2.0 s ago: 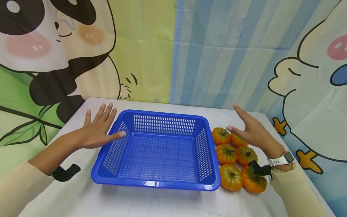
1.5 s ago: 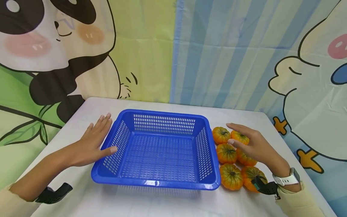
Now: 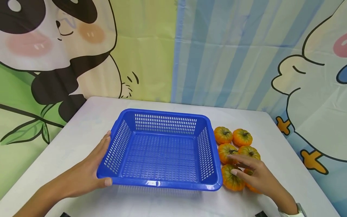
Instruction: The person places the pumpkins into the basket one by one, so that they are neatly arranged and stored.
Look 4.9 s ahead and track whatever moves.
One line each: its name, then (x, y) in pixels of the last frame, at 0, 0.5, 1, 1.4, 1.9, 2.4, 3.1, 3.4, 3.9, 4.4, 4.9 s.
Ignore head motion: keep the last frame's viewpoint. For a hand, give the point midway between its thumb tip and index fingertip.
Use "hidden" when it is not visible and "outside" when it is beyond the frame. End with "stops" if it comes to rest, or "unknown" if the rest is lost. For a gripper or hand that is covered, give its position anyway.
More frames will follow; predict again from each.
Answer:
small orange pumpkin: (233, 178) (232, 181) (231, 184) (231, 186) (232, 185) (234, 180) (231, 156) (226, 152) (210, 144) (195, 137) (182, 133)
right hand: (229, 165) (225, 173) (222, 177) (222, 177) (222, 174) (225, 171) (228, 148) (222, 143) (206, 137) (189, 129) (175, 126)

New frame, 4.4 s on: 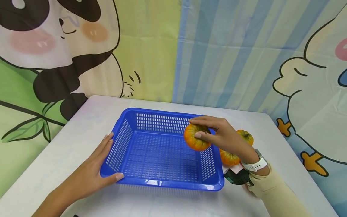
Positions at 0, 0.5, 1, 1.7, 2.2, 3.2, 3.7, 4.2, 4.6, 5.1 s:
small orange pumpkin: (197, 137) (185, 133) (170, 134) (150, 140) (134, 148) (126, 164) (130, 165) stops
right hand: (192, 129) (177, 126) (162, 129) (139, 137) (125, 145) (118, 160) (122, 161) (121, 161) (127, 151) (142, 136)

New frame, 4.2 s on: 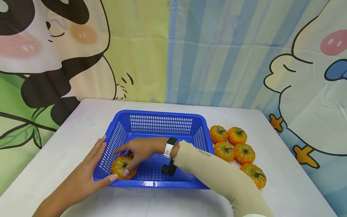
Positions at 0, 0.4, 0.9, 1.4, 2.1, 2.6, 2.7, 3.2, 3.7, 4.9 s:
right hand: (115, 164) (121, 153) (136, 138) (161, 134) (187, 140) (209, 142) (213, 144) (238, 152) (263, 160) (253, 172)

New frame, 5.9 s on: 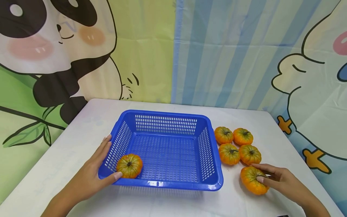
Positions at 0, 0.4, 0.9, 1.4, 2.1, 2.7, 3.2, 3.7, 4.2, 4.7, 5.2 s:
small orange pumpkin: (255, 180) (248, 175) (243, 163) (233, 156) (219, 148) (201, 143) (189, 139) (176, 137) (162, 138) (153, 140) (148, 151)
right hand: (255, 173) (248, 168) (244, 156) (235, 149) (220, 140) (201, 135) (187, 132) (174, 131) (159, 131) (148, 134) (144, 147)

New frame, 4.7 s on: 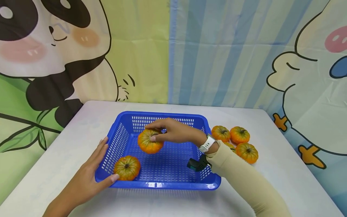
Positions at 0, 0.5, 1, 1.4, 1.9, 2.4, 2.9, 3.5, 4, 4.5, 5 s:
small orange pumpkin: (151, 141) (146, 153) (149, 159) (154, 165) (151, 170) stops
right hand: (145, 135) (141, 149) (144, 156) (148, 161) (148, 165) (149, 165) (152, 161) (161, 143) (178, 138) (195, 138) (213, 139)

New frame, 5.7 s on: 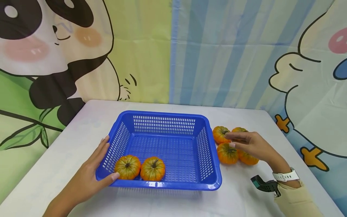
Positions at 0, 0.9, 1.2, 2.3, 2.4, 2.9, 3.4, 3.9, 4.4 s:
small orange pumpkin: (228, 154) (228, 154) (225, 156) (225, 157) (225, 157) (224, 152) (225, 146) (226, 139) (221, 138)
right hand: (228, 141) (228, 146) (224, 149) (220, 151) (220, 150) (222, 146) (226, 140) (228, 134) (224, 133)

